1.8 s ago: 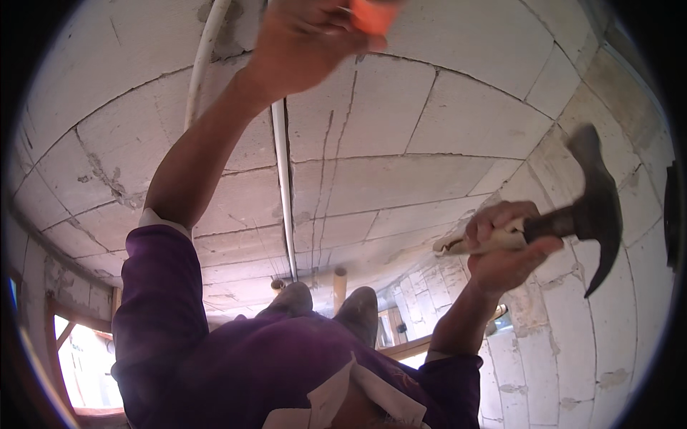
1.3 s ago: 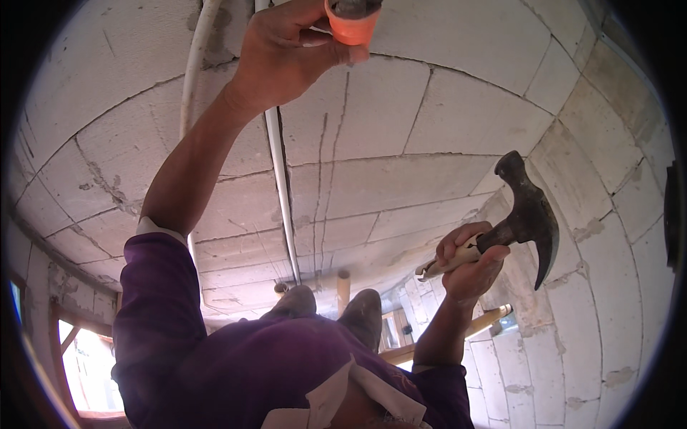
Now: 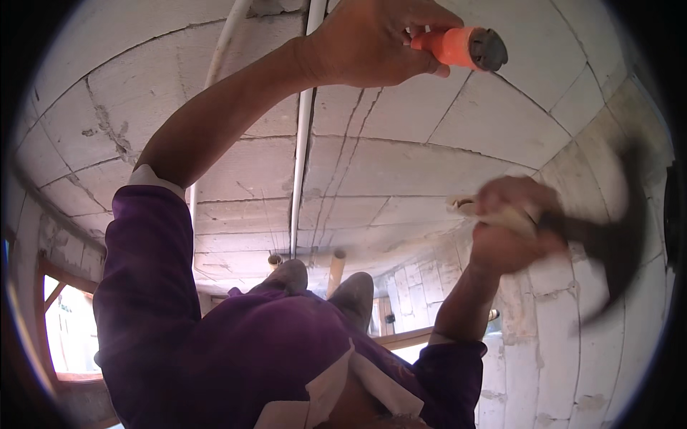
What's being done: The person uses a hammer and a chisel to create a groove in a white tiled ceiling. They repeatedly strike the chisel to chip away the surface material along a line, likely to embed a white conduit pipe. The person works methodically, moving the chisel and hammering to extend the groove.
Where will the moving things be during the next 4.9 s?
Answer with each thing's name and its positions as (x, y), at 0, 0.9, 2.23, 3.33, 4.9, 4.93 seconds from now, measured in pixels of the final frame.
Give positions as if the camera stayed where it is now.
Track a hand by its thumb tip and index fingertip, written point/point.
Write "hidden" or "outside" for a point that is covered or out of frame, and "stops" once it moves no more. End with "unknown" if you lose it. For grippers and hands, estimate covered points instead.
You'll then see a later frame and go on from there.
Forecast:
claw hammer: (569, 228) (542, 244) (585, 237) (555, 172) (446, 250) (442, 251)
orange-handled chisel: (451, 46) outside (455, 12) (462, 47) (338, 128) (339, 127)
left hand: (443, 64)/(467, 35) (436, 7)/outside (453, 38)/(478, 17) (459, 62)/(482, 39) (353, 143)/(364, 107) (353, 140)/(364, 106)
right hand: (560, 229)/(514, 184) (545, 265)/(502, 236) (572, 244)/(519, 181) (538, 208)/(510, 188) (441, 274)/(411, 266) (436, 274)/(409, 267)

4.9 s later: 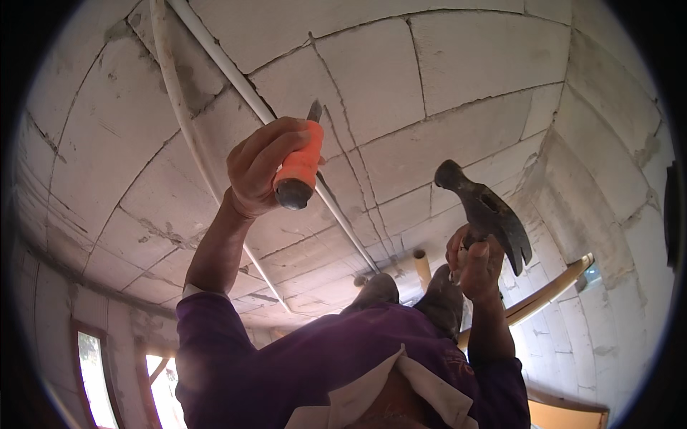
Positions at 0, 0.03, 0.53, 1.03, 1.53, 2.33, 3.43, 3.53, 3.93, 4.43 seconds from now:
claw hammer: (481, 220) (478, 222) (432, 234) (386, 250) (368, 316) (382, 244) (384, 263) (376, 275) (380, 293) (392, 285)
orange-handled chisel: (301, 161) (301, 160) (301, 147) (312, 148) (320, 143) (320, 132) (293, 114) (299, 116) (308, 119) (305, 121)
left hand: (326, 164)/(307, 133) (326, 161)/(307, 132) (324, 152)/(309, 124) (332, 158)/(320, 127) (340, 160)/(323, 116) (333, 140)/(323, 117) (309, 116)/(303, 94) (313, 120)/(310, 98) (324, 120)/(318, 98) (324, 118)/(315, 95)
right hand: (477, 251)/(456, 249) (472, 253)/(454, 251) (413, 275)/(421, 253) (387, 266)/(407, 248) (366, 328)/(391, 275) (373, 260)/(411, 232) (381, 292)/(412, 261) (373, 311)/(410, 263) (370, 297)/(408, 249) (386, 287)/(414, 241)

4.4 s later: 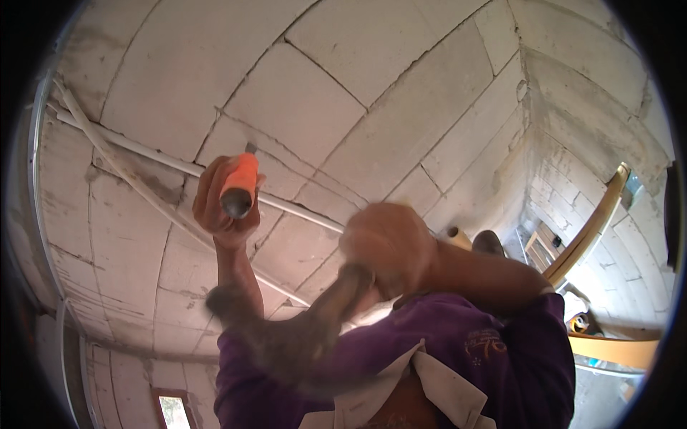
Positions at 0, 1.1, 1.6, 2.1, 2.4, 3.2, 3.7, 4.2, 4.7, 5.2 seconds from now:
claw hammer: (338, 298) (428, 208) (286, 235) (293, 220) (290, 226) (369, 249) (375, 251) (379, 244) (343, 244) (295, 278)
orange-handled chisel: (243, 179) (207, 167) (224, 167) (217, 162) (224, 166) (221, 175) (237, 188) (202, 175) (211, 167) (217, 161)
left hand: (259, 167)/(237, 157) (228, 166)/(205, 159) (240, 166)/(222, 151) (237, 162)/(214, 150) (242, 166)/(225, 155) (236, 172)/(217, 165) (252, 182)/(230, 171) (224, 166)/(199, 157) (230, 163)/(207, 150) (233, 157)/(217, 148)
right hand: (327, 303)/(358, 249) (406, 252)/(412, 226) (300, 265)/(335, 220) (306, 247)/(343, 216) (310, 248)/(339, 214) (364, 279)/(400, 245) (373, 274)/(400, 253) (376, 268)/(402, 249) (338, 272)/(377, 235) (280, 269)/(330, 225)

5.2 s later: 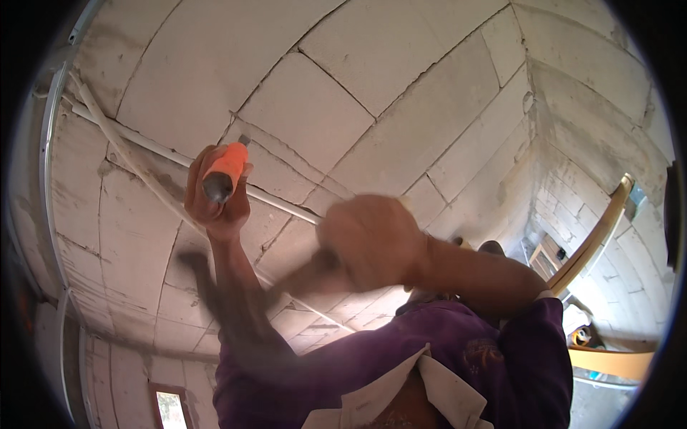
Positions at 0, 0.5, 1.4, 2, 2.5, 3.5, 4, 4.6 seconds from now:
claw hammer: (301, 279) (302, 288) (458, 181) (307, 264) (257, 222) (275, 214) (317, 274) (346, 263)
orange-handled chisel: (229, 166) (229, 164) (183, 151) (205, 160) (208, 162) (219, 156) (209, 162) (194, 167)
left hand: (244, 163)/(229, 153) (244, 162)/(231, 152) (193, 152)/(174, 142) (224, 156)/(208, 148) (225, 159)/(214, 149) (235, 160)/(222, 144) (228, 161)/(207, 152) (212, 160)/(187, 150)
right hand: (287, 270)/(335, 230) (292, 285)/(328, 234) (445, 216)/(437, 208) (308, 299)/(355, 233) (267, 258)/(322, 217) (290, 240)/(329, 210) (327, 298)/(364, 257) (347, 288)/(378, 250)

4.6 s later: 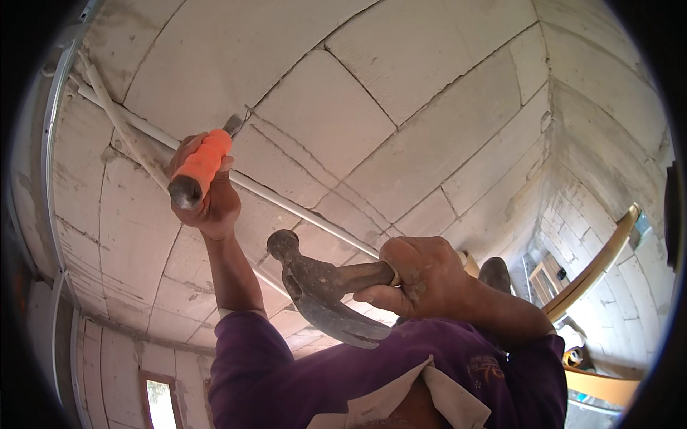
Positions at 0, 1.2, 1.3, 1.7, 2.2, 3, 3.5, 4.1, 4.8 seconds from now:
claw hammer: (360, 277) (292, 303) (286, 211) (305, 292) (467, 206) (443, 155) (348, 32) outside (331, 70)
orange-handled chisel: (206, 161) (220, 143) (220, 138) (234, 147) (164, 175) (204, 117) (200, 94) (226, 71) (217, 97)
left hand: (226, 155)/(200, 142) (239, 139)/(221, 127) (236, 142)/(219, 130) (247, 140)/(242, 133) (179, 165)/(161, 159) (222, 122)/(203, 106) (201, 101)/(182, 78) (234, 89)/(217, 70) (226, 109)/(211, 87)
right hand: (359, 302)/(393, 266) (286, 281)/(334, 230) (289, 252)/(342, 213) (293, 278)/(347, 225) (450, 239)/(452, 227) (434, 203)/(438, 198) (286, 119)/(327, 110) (382, 45)/(357, 70) (335, 101)/(380, 114)

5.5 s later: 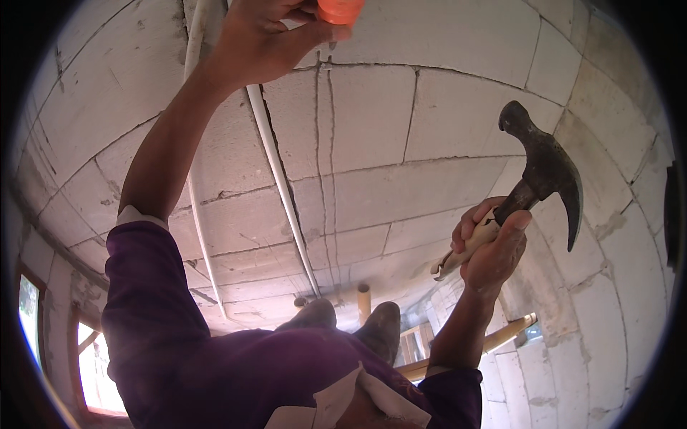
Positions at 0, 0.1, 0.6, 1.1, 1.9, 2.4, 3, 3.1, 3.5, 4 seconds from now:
claw hammer: (515, 202) (517, 197) (562, 110) (604, 142) (488, 162) (403, 288) (384, 313) stops
orange-handled chisel: (339, 11) (342, 9) (373, 7) (363, 14) (331, 81) (336, 242) (318, 317) (317, 318) (318, 318) (348, 256)
left hand: (339, 21)/(354, 6) (344, 19)/(353, 3) (364, 26)/outside (359, 30)/(377, 1) (341, 82)/(346, 51) (345, 255)/(340, 247) (319, 325)/(313, 320) (317, 326)/(310, 323) (315, 328)/(308, 321) (349, 267)/(354, 257)
right hand: (537, 215)/(474, 207) (537, 211)/(474, 205) (501, 127)/(480, 141) (536, 141)/(487, 135) (488, 181)/(462, 192) (397, 294)/(393, 308) (373, 315)/(373, 320) (375, 316)/(374, 321) (374, 318)/(377, 322) (376, 312)/(378, 318)

